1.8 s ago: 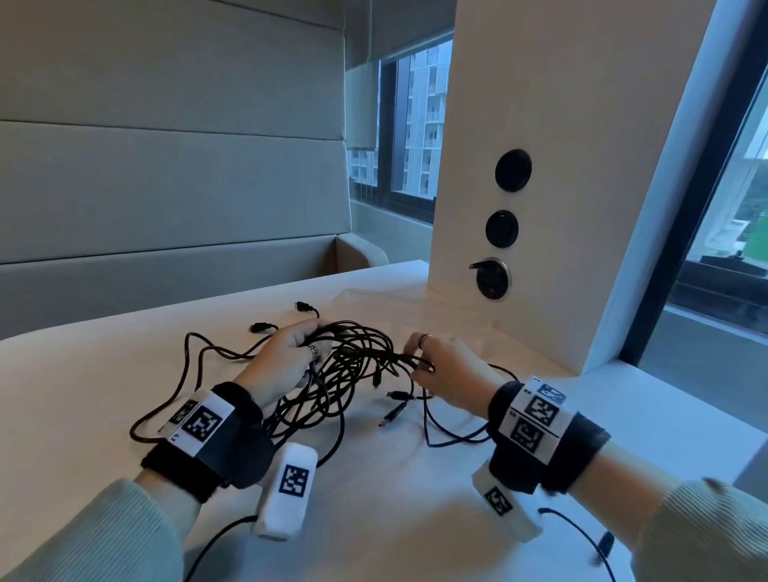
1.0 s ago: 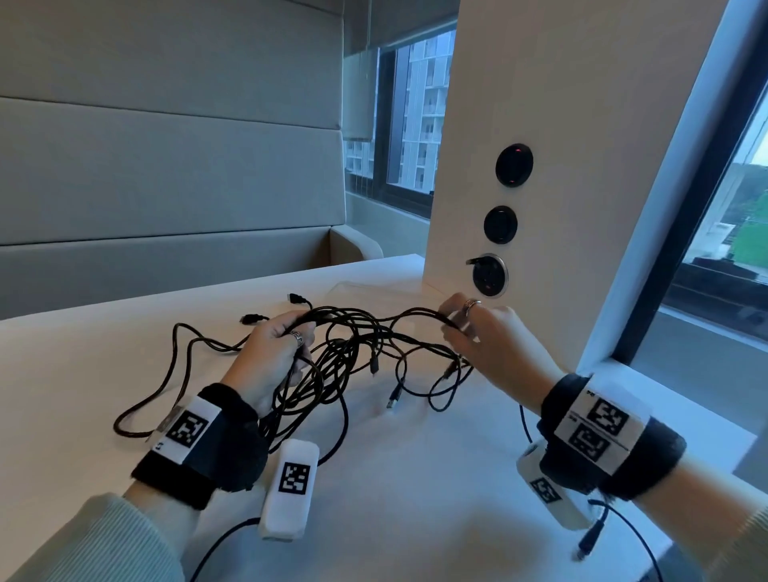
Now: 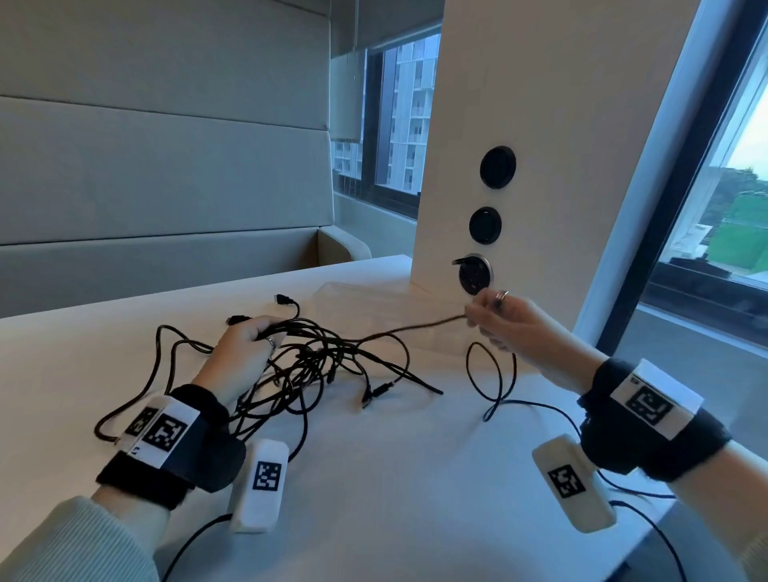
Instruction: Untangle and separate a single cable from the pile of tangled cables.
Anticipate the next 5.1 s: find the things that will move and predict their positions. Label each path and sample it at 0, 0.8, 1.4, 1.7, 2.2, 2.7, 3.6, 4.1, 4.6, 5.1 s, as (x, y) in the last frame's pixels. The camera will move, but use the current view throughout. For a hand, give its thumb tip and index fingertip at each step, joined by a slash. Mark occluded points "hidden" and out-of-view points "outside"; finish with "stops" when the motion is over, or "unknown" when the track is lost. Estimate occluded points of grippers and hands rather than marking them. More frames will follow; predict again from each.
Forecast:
tangled bunch of black cables: (314, 360) (315, 402) (339, 410) (337, 389) (335, 372) (340, 364) (331, 370) (323, 369) (312, 363) (326, 367)
left hand: (279, 327)/(299, 324) (289, 315)/(303, 330) (341, 406)/(341, 396) (340, 395)/(360, 353) (339, 383)/(353, 322) (333, 363)/(340, 309) (305, 307)/(312, 319) (311, 329)/(303, 337) (285, 320)/(279, 326) (299, 308)/(292, 319)
right hand: (466, 307)/(471, 326) (367, 379)/(371, 396) (370, 425)/(381, 429) (366, 403)/(356, 403) (369, 354)/(361, 364) (370, 348)/(363, 357) (382, 330)/(378, 349) (434, 301)/(413, 334) (517, 286)/(530, 287) (345, 396)/(369, 368)

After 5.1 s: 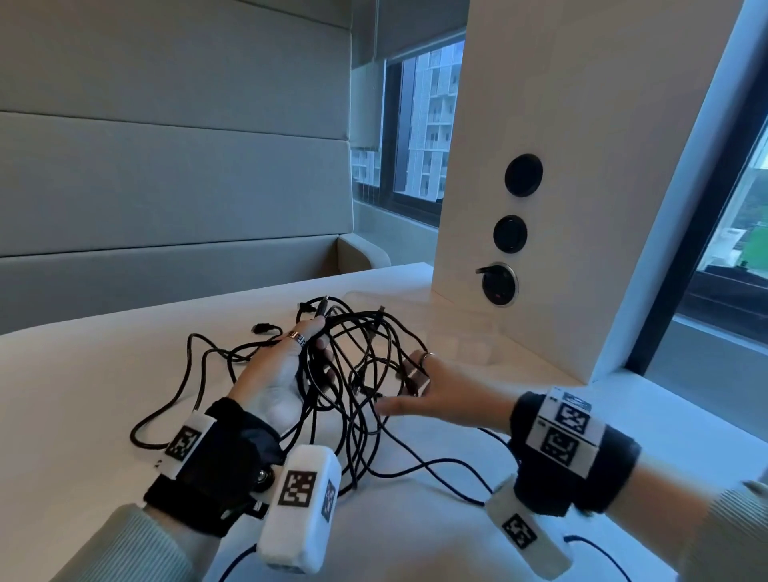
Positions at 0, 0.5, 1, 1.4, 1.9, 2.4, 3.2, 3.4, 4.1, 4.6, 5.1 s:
tangled bunch of black cables: (354, 378) (351, 371) (339, 365) (321, 361) (311, 355) (342, 358) (333, 367) (291, 369) (310, 391) (311, 386) (324, 398)
thin black cable: hidden hidden hidden hidden hidden hidden (511, 377) (562, 328) (473, 375) (442, 379) (550, 296)
left hand: (327, 319)/(321, 329) (319, 308)/(317, 320) (334, 330)/(338, 333) (304, 320)/(313, 324) (296, 322)/(297, 330) (329, 316)/(331, 326) (307, 345)/(311, 344) (250, 344)/(251, 344) (276, 345)/(294, 332) (274, 339)/(291, 326) (292, 347)/(307, 332)
right hand: (373, 408)/(395, 379) (363, 392)/(385, 363) (421, 317)/(439, 346) (500, 284)/(518, 313) (511, 338)/(526, 362) (371, 379)/(394, 350) (463, 302)/(466, 325) (558, 273)/(549, 286) (411, 359)/(414, 283) (407, 360)/(404, 370) (578, 246)/(571, 263)

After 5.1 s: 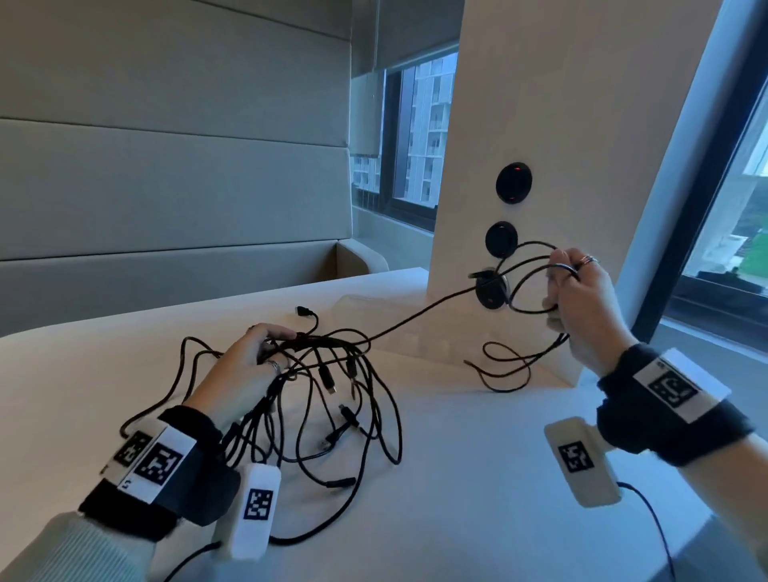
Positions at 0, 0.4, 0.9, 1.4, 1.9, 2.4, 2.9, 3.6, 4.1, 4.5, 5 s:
tangled bunch of black cables: (312, 396) (376, 433) (376, 433) (385, 445) (399, 441) (399, 441) (399, 441) (369, 450) (369, 453) (382, 454) (347, 435)
thin black cable: (534, 300) (488, 274) (457, 306) (402, 308) (447, 225) (525, 256) (391, 327) (206, 354) (178, 380) stops
left hand: (285, 348)/(299, 333) (409, 337)/(395, 279) (393, 293)/(399, 318) (384, 416)/(408, 367) (470, 341)/(429, 249) (388, 265)/(393, 289) (391, 289)/(382, 311) (196, 321)/(197, 342) (313, 338)/(301, 321) unknown
right hand: (561, 252)/(554, 268) (495, 259)/(494, 259) (463, 292)/(454, 299) (424, 291)/(424, 304) (460, 231)/(475, 253) (522, 257)/(514, 271) (372, 347)/(355, 343) (404, 404)/(392, 391) (404, 407)/(385, 392) (411, 452)/(420, 446) (571, 285)/(571, 322)

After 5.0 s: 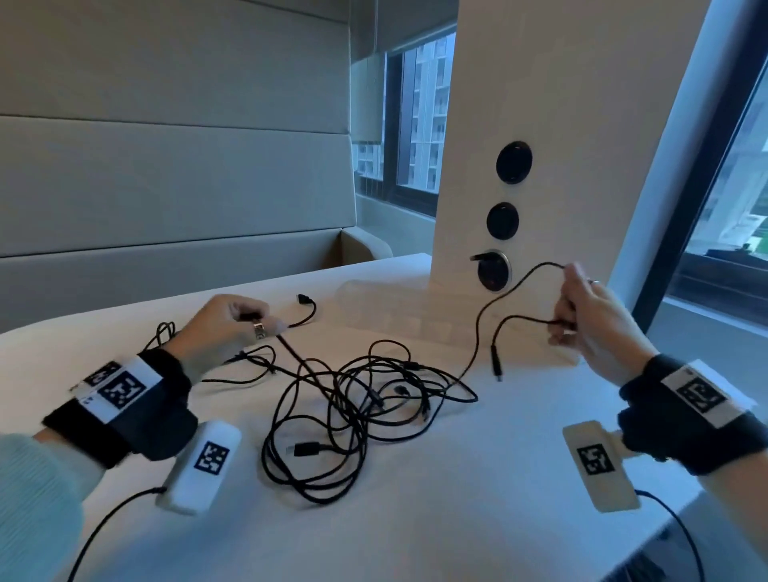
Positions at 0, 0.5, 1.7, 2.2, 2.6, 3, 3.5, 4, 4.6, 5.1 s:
tangled bunch of black cables: (348, 408) (370, 411) (363, 422) (374, 426) (369, 425) (358, 407) (344, 397) (342, 389) (349, 388) (369, 405)
left hand: (301, 327)/(257, 343) (437, 372)/(416, 298) (369, 359)/(350, 359) (347, 440)/(342, 439) (339, 389)/(332, 399) (321, 414)/(340, 424) (370, 374)/(373, 422) (356, 352)/(368, 392) (365, 373)/(382, 355) (420, 383)/(431, 382)
right hand: (568, 261)/(568, 298) (512, 255)/(534, 291) (422, 333)/(427, 346) (430, 347)/(431, 358) (412, 457)/(428, 483) (425, 466)/(386, 432) (390, 420)/(355, 383) (359, 372)/(369, 362) (375, 374)/(373, 358) (459, 203)/(496, 244)

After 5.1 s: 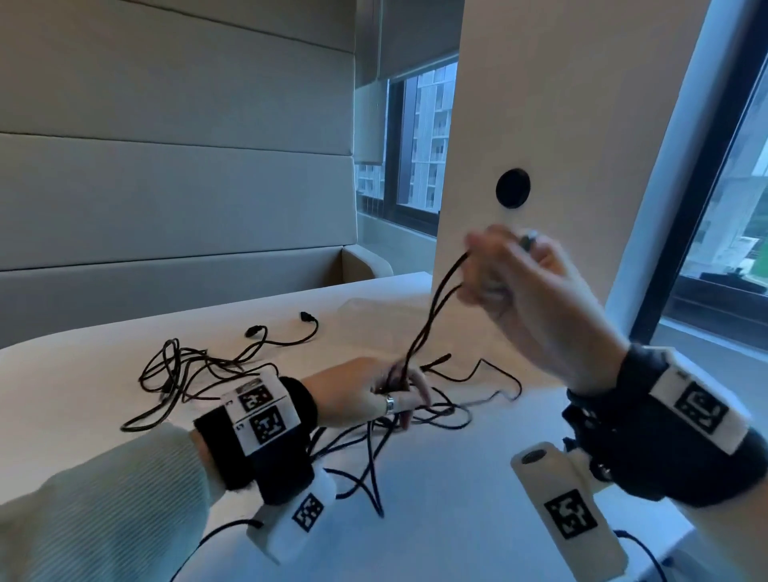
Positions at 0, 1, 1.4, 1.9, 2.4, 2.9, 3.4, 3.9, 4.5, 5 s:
tangled bunch of black cables: (378, 426) (353, 405) (346, 408) (353, 421) (346, 414) (347, 415) (347, 415) (318, 421) (412, 437) (423, 433)
black cable: (442, 294) (481, 289) (567, 297) (443, 420) (536, 293) (460, 307) (323, 251) (184, 287) (206, 339) (206, 339)
left hand: (424, 404)/(435, 403) (378, 427)/(372, 418) (381, 386)/(377, 400) (395, 392)/(393, 378) (397, 439)/(406, 401) (507, 404)/(468, 288) (364, 269)/(351, 264) (224, 304)/(209, 306) (276, 357)/(262, 346) (379, 404)/(379, 411)
right hand: (465, 234)/(500, 273) (503, 237)/(501, 277) (597, 245)/(594, 255) (393, 393)/(409, 410) (576, 225)/(575, 259) (477, 237)/(484, 276) (444, 257)/(441, 257) (340, 488)/(297, 438) (473, 484)/(422, 466) (447, 452)/(434, 424)

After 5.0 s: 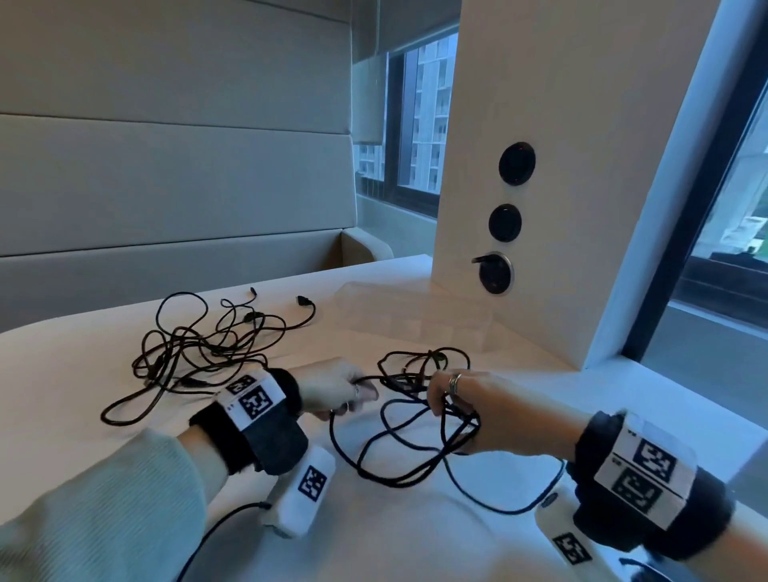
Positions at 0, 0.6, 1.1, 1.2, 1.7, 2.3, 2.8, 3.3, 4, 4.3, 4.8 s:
tangled bunch of black cables: (420, 420) (442, 405) (422, 411) (422, 411) (459, 435) (458, 449) (458, 437) (470, 441) (487, 435) (495, 438) (491, 430)
thick black cable: (372, 468) (335, 420) (398, 303) (400, 279) (416, 292) (381, 289) (378, 318) (373, 283) (407, 325) (441, 289) (343, 204)
left hand: (375, 390)/(376, 397) (250, 289)/(268, 298) (385, 314)/(376, 346) (346, 298)/(322, 326) (302, 289)/(312, 306) (277, 257)/(286, 282) (394, 330)/(365, 255) (333, 263)/(334, 292) (401, 316)/(353, 235) (453, 290)/(446, 315) (229, 137)/(250, 159)
right hand: (445, 439)/(431, 411) (505, 379)/(515, 376) (422, 299)/(447, 324) (461, 280)/(485, 307) (535, 267)/(537, 289) (489, 338)/(506, 360) (405, 323)/(404, 318) (453, 332)/(460, 339) (462, 301)/(480, 306) (453, 300)/(476, 310) (486, 313)/(494, 333)

